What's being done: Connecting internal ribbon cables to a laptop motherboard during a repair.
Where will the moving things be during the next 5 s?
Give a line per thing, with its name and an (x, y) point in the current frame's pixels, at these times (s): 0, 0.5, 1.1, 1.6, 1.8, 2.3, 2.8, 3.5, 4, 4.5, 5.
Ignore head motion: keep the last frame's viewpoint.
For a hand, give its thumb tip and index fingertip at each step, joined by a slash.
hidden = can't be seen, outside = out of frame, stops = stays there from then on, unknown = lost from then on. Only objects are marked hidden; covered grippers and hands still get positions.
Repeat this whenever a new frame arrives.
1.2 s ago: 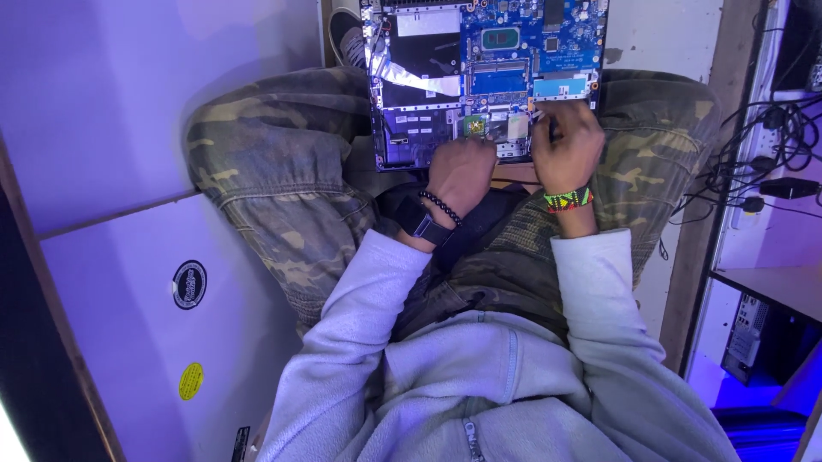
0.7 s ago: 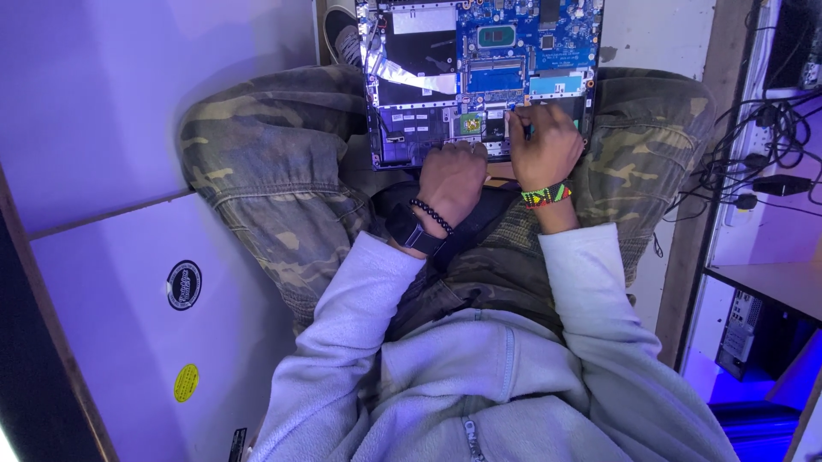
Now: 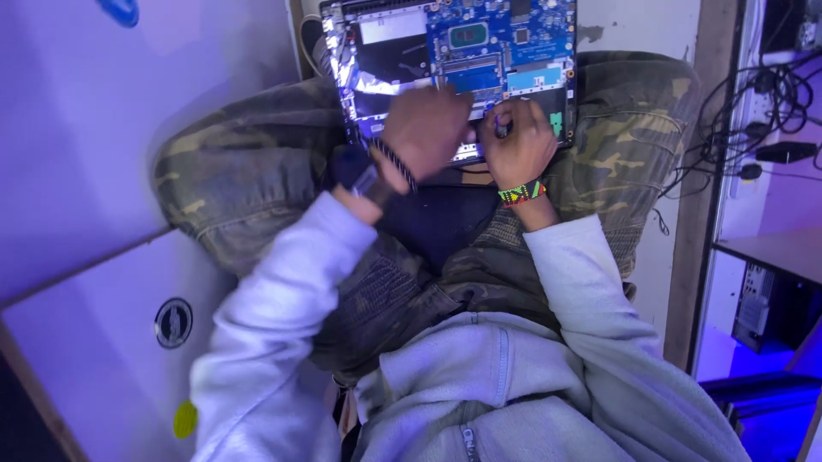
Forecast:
left hand: (472, 132)/(460, 113) (474, 86)/(480, 88) (491, 95)/(481, 107) (485, 90)/(480, 95) (488, 73)/(492, 71) (482, 61)/(489, 58) (478, 63)/(488, 63) (483, 67)/(490, 72) (475, 67)/(484, 76) (484, 65)/(488, 74) (475, 64)/(485, 79)

